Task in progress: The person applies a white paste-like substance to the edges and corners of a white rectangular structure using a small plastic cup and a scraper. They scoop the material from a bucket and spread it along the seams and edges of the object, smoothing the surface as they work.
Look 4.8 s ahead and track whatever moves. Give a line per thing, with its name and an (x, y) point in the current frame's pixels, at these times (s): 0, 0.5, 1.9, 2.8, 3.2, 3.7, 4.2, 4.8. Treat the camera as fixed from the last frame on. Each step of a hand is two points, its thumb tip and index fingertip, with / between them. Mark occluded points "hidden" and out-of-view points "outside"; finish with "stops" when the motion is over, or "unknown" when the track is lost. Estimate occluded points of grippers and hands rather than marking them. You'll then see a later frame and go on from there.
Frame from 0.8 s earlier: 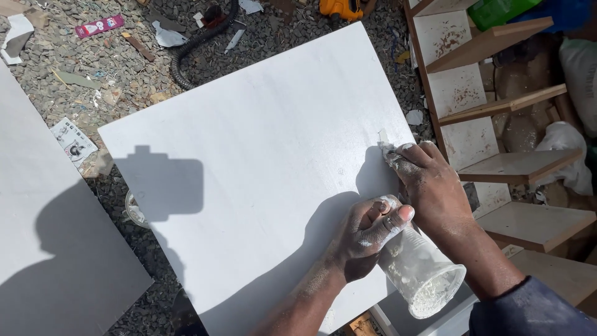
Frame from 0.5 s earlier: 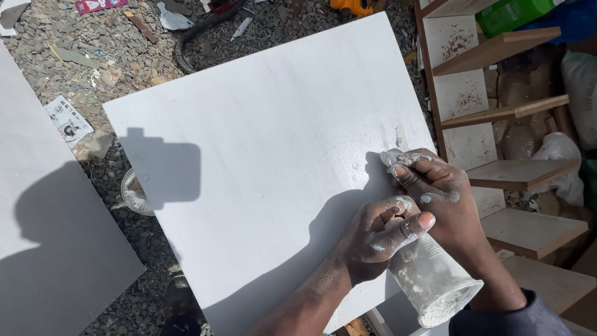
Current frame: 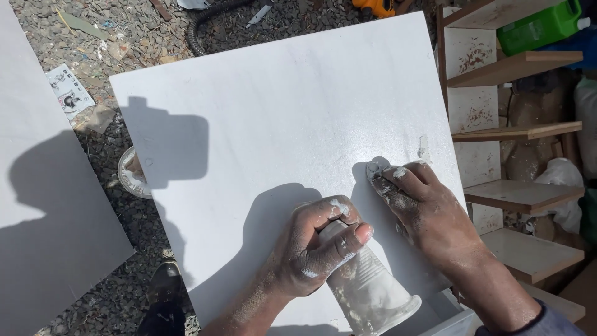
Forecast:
clear plastic cup of white filler: (368, 283) (365, 272) (344, 309) (154, 309) (145, 309) (161, 320) (151, 310) (139, 314)
left hand: (363, 226)/(347, 235) (361, 216)/(347, 232) (331, 246)/(316, 264) (149, 235)/(146, 260) (155, 238)/(126, 265) (164, 237)/(177, 262) (172, 241)/(136, 267) (160, 266)/(150, 280)
right hand: (387, 203)/(373, 178) (401, 197)/(398, 207) (386, 217)/(379, 215) (293, 237)/(274, 201) (279, 228)/(276, 219) (271, 279)/(234, 223) (255, 254)/(249, 258) (161, 242)/(149, 229)

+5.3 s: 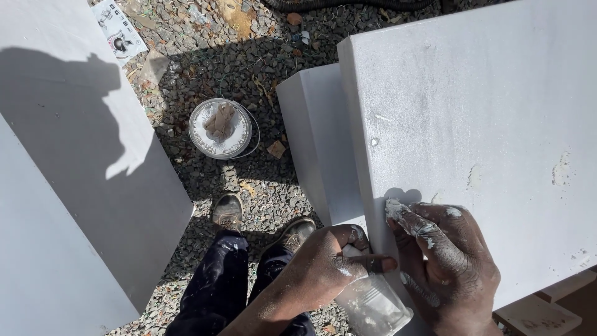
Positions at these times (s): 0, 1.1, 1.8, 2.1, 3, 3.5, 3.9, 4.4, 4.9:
clear plastic cup of white filler: (369, 298) (345, 261) (350, 270) (318, 247) (264, 258) (271, 262) (285, 275) (303, 275) (298, 280)
left hand: (387, 264)/(388, 251) (334, 197)/(346, 180) (342, 197)/(356, 175) (292, 185)/(305, 180) (241, 200)/(239, 215) (250, 205)/(250, 220) (265, 222)/(268, 220) (276, 229)/(289, 222) (281, 229)/(287, 231)
right hand: (399, 228)/(395, 213) (416, 181)/(410, 181) (405, 226)/(388, 192) (405, 223)/(401, 200) (264, 284)/(276, 260) (264, 282)/(257, 266) (286, 295)/(290, 282) (315, 305)/(315, 289) (294, 302)/(311, 272)

